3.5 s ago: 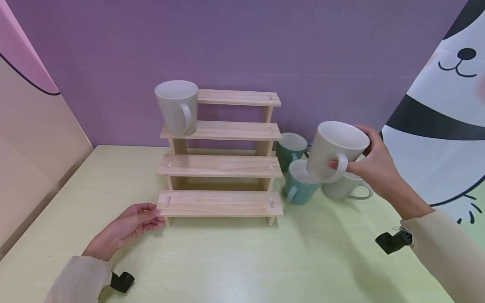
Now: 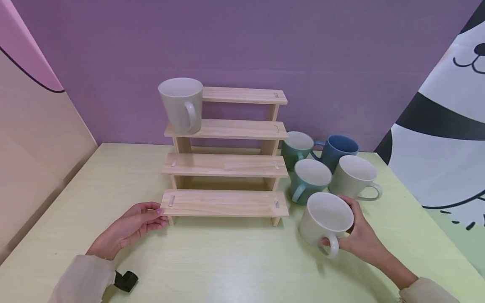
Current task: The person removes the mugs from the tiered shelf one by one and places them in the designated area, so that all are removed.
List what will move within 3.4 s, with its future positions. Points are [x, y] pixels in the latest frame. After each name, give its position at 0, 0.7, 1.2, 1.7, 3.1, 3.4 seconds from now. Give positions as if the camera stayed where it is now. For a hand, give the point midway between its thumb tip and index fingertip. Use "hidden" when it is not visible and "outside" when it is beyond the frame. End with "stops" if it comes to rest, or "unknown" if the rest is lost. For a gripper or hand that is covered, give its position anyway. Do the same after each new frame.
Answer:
right hand: [337, 217] [338, 217] [343, 214] [353, 194] [313, 145] [302, 136]

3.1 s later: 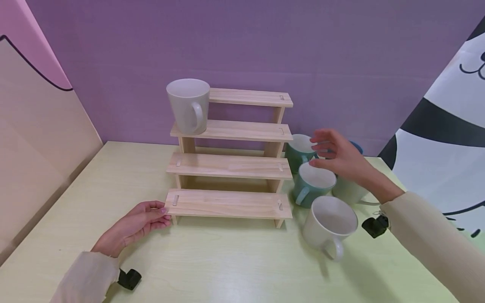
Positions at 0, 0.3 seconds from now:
right hand: [318, 148] [307, 139]

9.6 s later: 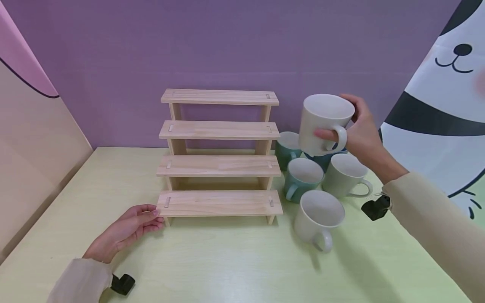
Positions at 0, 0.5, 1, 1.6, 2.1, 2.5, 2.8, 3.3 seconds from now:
white ceramic mug: [324, 125] [343, 135] [362, 148] [374, 171] [372, 188] [370, 195] [369, 200] [364, 207]
right hand: [333, 115] [352, 127] [371, 141] [382, 162] [380, 180] [377, 189] [375, 193] [370, 200]

